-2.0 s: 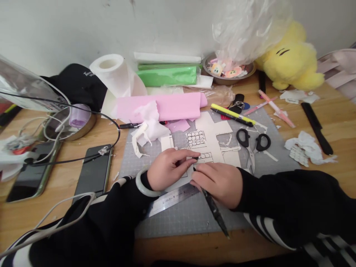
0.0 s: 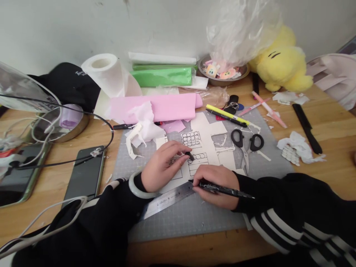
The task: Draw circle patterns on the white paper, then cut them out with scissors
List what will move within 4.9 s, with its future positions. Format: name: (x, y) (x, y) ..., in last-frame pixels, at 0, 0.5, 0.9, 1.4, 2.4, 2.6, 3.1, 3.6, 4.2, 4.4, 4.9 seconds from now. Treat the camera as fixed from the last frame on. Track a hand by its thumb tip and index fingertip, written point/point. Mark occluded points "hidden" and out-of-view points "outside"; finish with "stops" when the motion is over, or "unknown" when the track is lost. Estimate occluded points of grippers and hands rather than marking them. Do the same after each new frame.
left hand: (187, 157)/(191, 151) (188, 158)/(193, 153) (189, 159)/(194, 155) (190, 159)/(195, 155) (188, 159)/(197, 158) (188, 158)/(196, 157) stops

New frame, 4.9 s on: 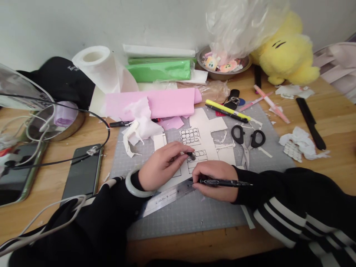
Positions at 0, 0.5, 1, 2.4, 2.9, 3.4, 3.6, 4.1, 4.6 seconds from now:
black marker pen: (222, 182) (222, 182) (225, 174) (224, 172) (224, 173) (225, 173) (224, 173) (232, 167) (221, 184)
right hand: (196, 184)/(196, 185) (196, 184)/(196, 186) (198, 174)/(199, 175) (199, 172)/(198, 173) (199, 173)/(198, 173) (199, 172)/(199, 172) (199, 172)/(199, 172) (204, 164)/(205, 165) (199, 170)/(197, 172)

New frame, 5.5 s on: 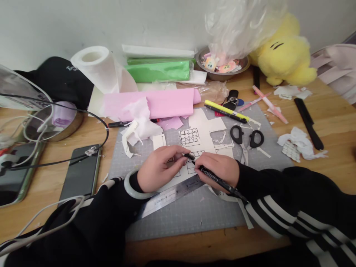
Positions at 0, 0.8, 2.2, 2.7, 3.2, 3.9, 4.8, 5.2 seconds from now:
black marker pen: (220, 182) (218, 185) (223, 171) (224, 173) (225, 174) (225, 176) stops
right hand: (199, 168)/(197, 171) (197, 169)/(195, 171) (201, 163)/(201, 164) (201, 164)/(202, 165) (200, 167)/(200, 168) (199, 169)/(198, 169) stops

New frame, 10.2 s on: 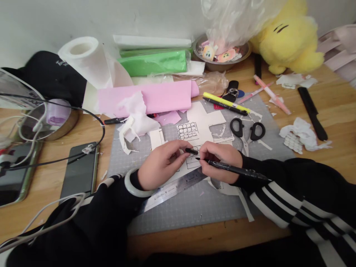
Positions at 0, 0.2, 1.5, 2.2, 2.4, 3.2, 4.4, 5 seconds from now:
black marker pen: (233, 169) (229, 174) (223, 177) (220, 180) (222, 178) (227, 168) (240, 166) (231, 174)
small black pen cap: (191, 151) (191, 151) (192, 151) (196, 152) (196, 152) (197, 151) (198, 149) (201, 151)
left hand: (188, 155)/(192, 148) (188, 154)/(193, 148) (189, 154)/(195, 148) (191, 155)/(202, 148) (192, 154)/(202, 148) (193, 154)/(203, 148) (196, 153)/(205, 146) (196, 152)/(208, 146)
right hand: (203, 162)/(203, 162) (203, 162)/(200, 162) (202, 163)/(198, 164) (200, 162)/(199, 166) (202, 163)/(200, 166) (203, 157)/(204, 159) (208, 159)/(210, 160) (205, 161)/(204, 162)

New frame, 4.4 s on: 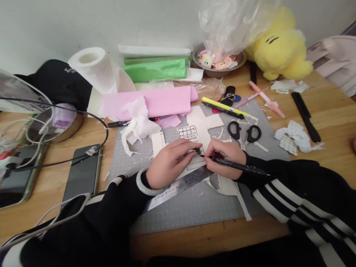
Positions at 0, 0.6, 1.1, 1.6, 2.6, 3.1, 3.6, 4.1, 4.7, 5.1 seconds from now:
black marker pen: (236, 165) (229, 174) (226, 175) (234, 163) (234, 158) (234, 159) (234, 160) (230, 176) (218, 176) (221, 174)
small black pen cap: (197, 150) (200, 151) (200, 152) (200, 151) (185, 150) (185, 152) (186, 154) stops
left hand: (196, 154)/(203, 147) (196, 153)/(206, 147) (196, 154)/(207, 149) (197, 154)/(206, 148) (181, 151)/(187, 144) (184, 152)/(189, 147) (184, 155)/(188, 151) (184, 157)/(189, 155) stops
right hand: (207, 159)/(209, 160) (204, 161)/(203, 163) (205, 162)/(203, 164) (207, 155)/(210, 157) (206, 157)/(208, 157) (205, 157)/(207, 157) (205, 158)/(206, 158) (208, 171)/(200, 168) (199, 169)/(192, 168) (200, 171)/(194, 170)

